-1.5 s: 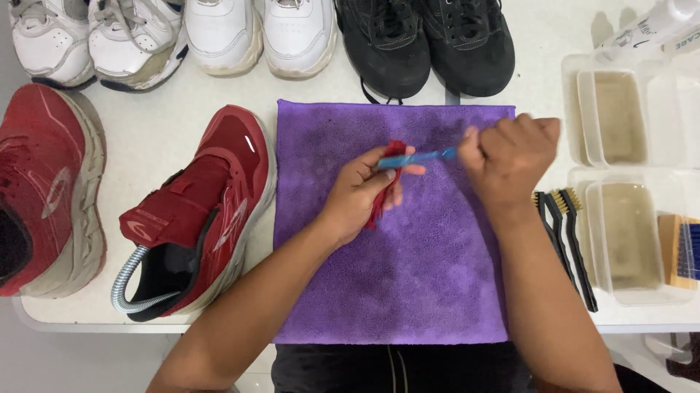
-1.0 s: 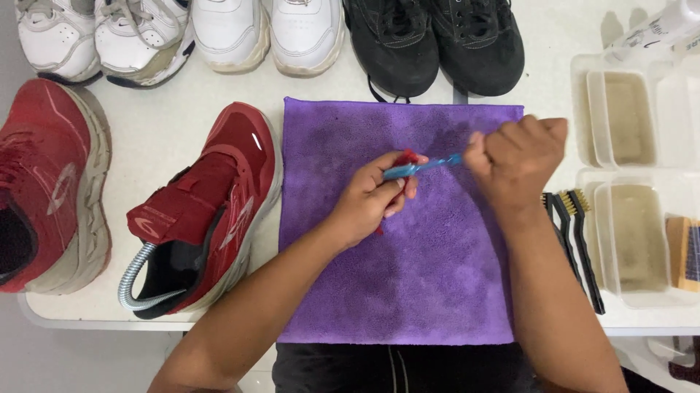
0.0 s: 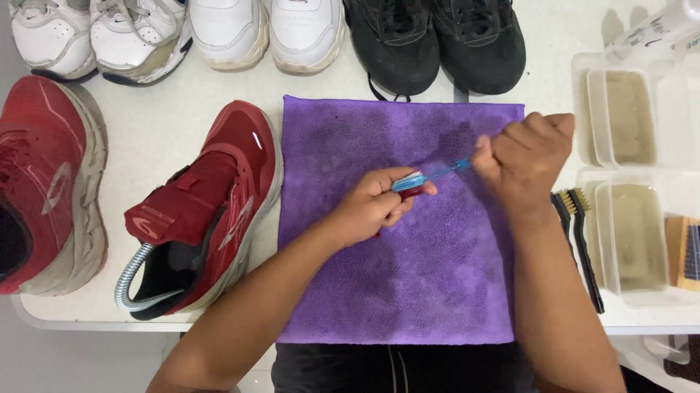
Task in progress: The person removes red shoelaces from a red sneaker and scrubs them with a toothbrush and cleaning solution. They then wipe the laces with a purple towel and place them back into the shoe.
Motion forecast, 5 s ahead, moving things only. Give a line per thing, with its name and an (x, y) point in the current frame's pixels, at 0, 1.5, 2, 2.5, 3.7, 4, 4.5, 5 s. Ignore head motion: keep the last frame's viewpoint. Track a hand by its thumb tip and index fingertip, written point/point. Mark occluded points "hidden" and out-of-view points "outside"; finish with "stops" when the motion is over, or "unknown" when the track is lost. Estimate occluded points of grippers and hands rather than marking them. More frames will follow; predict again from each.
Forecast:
red shoelace bundle: (405, 193) (395, 184) (396, 182) (392, 186) (394, 191) (396, 189) stops
blue toothbrush: (460, 165) (467, 167) (480, 153) (465, 152) (463, 155) (465, 154) (451, 174) (453, 167)
left hand: (403, 200)/(434, 193) (406, 195)/(426, 173) (413, 191)/(428, 175) (417, 213)/(428, 188) (418, 222)/(429, 199) (419, 222)/(427, 199) stops
right hand: (483, 125)/(502, 161) (491, 130)/(504, 165) (509, 119)/(515, 156) (490, 116)/(501, 152) (485, 120)/(497, 156) (491, 119)/(500, 156) (469, 133)/(488, 169) (472, 130)/(488, 163)

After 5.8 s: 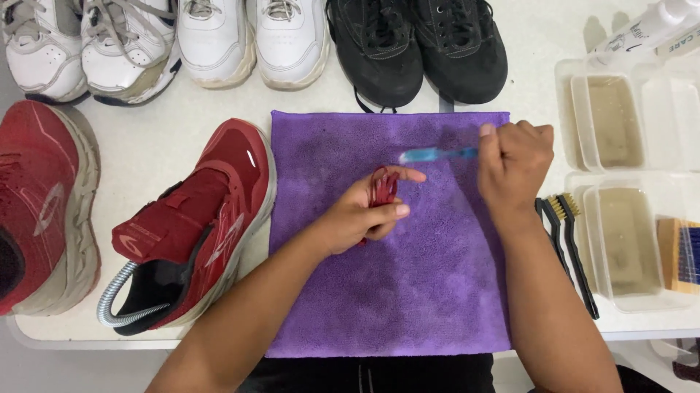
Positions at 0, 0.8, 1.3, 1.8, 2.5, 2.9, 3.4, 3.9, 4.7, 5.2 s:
red shoelace bundle: (382, 193) (391, 205) (394, 205) (399, 203) (400, 200) (399, 208) (406, 207) (411, 193) (374, 194) (375, 194)
blue toothbrush: (467, 152) (430, 186) (426, 181) (420, 177) (414, 202) (403, 223) (418, 218) (438, 193) (434, 169) (443, 161)
left hand: (408, 213)/(421, 178) (417, 225)/(410, 217) (417, 223)/(423, 208) (416, 215)/(427, 203) (406, 213)/(420, 193) (415, 218)/(415, 169) (399, 218)/(411, 190) (408, 213)/(415, 199) (376, 169)/(410, 168) (350, 151)/(414, 182)
right hand: (491, 122)/(491, 163) (407, 198)/(411, 193) (410, 211)/(411, 194) (413, 196)/(413, 192) (407, 211)/(390, 190) (396, 215)/(386, 194) (401, 225)/(396, 197) (415, 203)/(420, 191) (440, 140)/(465, 161) (468, 131)/(478, 165)

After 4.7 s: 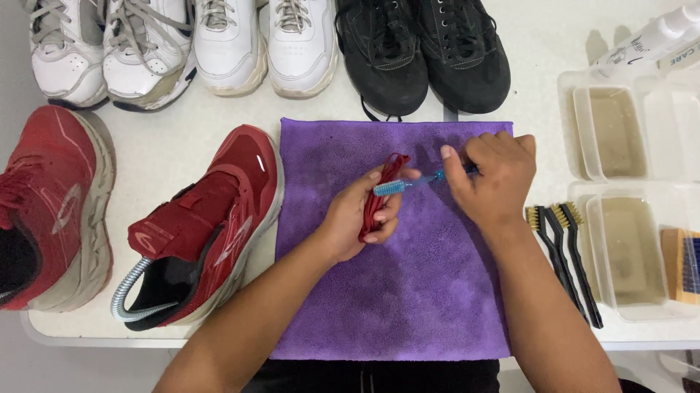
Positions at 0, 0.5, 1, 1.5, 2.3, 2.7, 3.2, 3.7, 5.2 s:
blue toothbrush: (437, 176) (446, 168) (430, 178) (439, 169) (438, 175) (445, 176) (429, 196) (427, 188) (442, 178)
left hand: (380, 174)/(414, 175) (356, 157)/(417, 188) (323, 164)/(415, 166) (330, 163)/(412, 168) (325, 164)/(418, 163) (316, 168)/(423, 175) (307, 165)/(420, 162) (296, 181)/(423, 178) (289, 188)/(426, 177)
right hand: (443, 148)/(467, 168) (471, 139)/(480, 172) (451, 148)/(461, 178) (464, 142)/(469, 170) (465, 148)/(467, 178) (475, 151)/(474, 173) (454, 166)/(462, 184) (449, 158)/(460, 180) (465, 149)/(470, 176)

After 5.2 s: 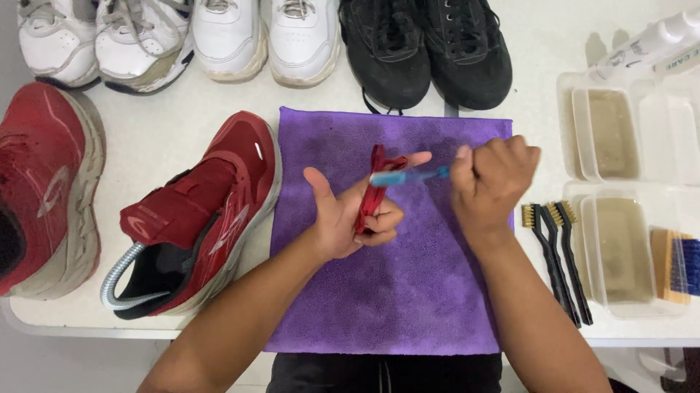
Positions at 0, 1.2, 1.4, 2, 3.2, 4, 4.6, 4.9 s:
red shoelace bundle: (372, 193) (366, 185) (365, 183) (365, 185) (356, 185) (357, 184) (364, 188) (359, 179)
blue toothbrush: (441, 172) (456, 168) (454, 169) (418, 183) (415, 184) (408, 190) (422, 167) (419, 191)
left hand: (288, 175)/(426, 169) (315, 157)/(412, 161) (371, 165)/(389, 173) (357, 152)/(379, 172) (341, 148)/(357, 172) (349, 148)/(359, 174) (354, 150)/(369, 172) (351, 145)/(362, 167)
right hand: (465, 144)/(469, 171) (483, 141)/(479, 175) (478, 143)/(477, 179) (435, 152)/(446, 180) (434, 155)/(442, 184) (422, 159)/(435, 187) (440, 144)/(447, 175) (423, 161)/(446, 185)

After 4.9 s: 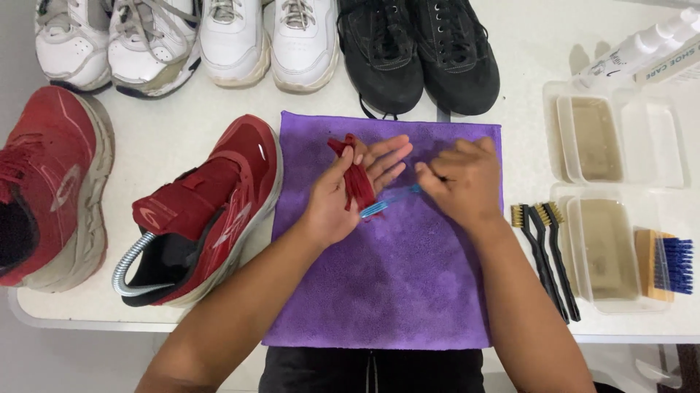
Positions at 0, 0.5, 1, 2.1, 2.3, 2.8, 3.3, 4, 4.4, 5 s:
blue toothbrush: (413, 190) (570, 141) (615, 176) (628, 176) (630, 183) (642, 199) (641, 216) (655, 258) (663, 264) (656, 279)
left hand: (349, 145)/(359, 165) (356, 143)/(361, 162) (356, 163)/(364, 170) (357, 158)/(376, 161) (352, 154)/(368, 167) (355, 161)/(363, 155) (348, 140)/(358, 159) (344, 139)/(354, 166) (352, 151)/(359, 162) (360, 161)/(369, 159)
right hand: (417, 162)/(439, 184) (608, 131)/(598, 160) (639, 201)/(634, 192) (652, 202)/(645, 192) (658, 211)/(652, 201) (673, 230)/(669, 216) (666, 256)/(664, 234) (686, 301)/(681, 280) (687, 305)/(691, 290) (689, 312)/(680, 304)

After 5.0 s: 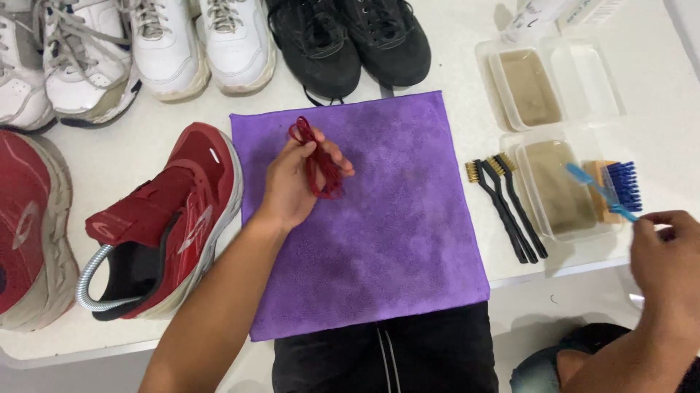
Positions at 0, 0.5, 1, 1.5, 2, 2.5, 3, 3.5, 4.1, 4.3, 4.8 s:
red shoelace bundle: (316, 159) (317, 160) (326, 166) (317, 160) (317, 161) (306, 158) (302, 156) (308, 157) (317, 158) stops
blue toothbrush: (615, 205) (613, 188) (368, 153) (385, 144) (373, 153) (363, 171) (366, 161) (369, 144) (368, 147) (366, 156) (376, 136)
left hand: (313, 145)/(321, 141) (309, 138)/(322, 145) (320, 142)/(326, 148) (312, 136)/(317, 146) (311, 136)/(315, 146) (297, 130)/(302, 142) (292, 126)/(297, 139) (299, 130)/(305, 140) (311, 130)/(317, 142) (307, 127)/(314, 138) (304, 122)/(312, 132)
right hand: (648, 228)/(640, 224) (638, 178)/(625, 216) (376, 124)/(394, 143) (404, 116)/(414, 137) (385, 126)/(399, 147) (366, 142)/(387, 161) (374, 131)/(389, 157) (382, 121)/(397, 149) (383, 124)/(394, 146) (377, 130)/(391, 151) (395, 113)/(399, 138)

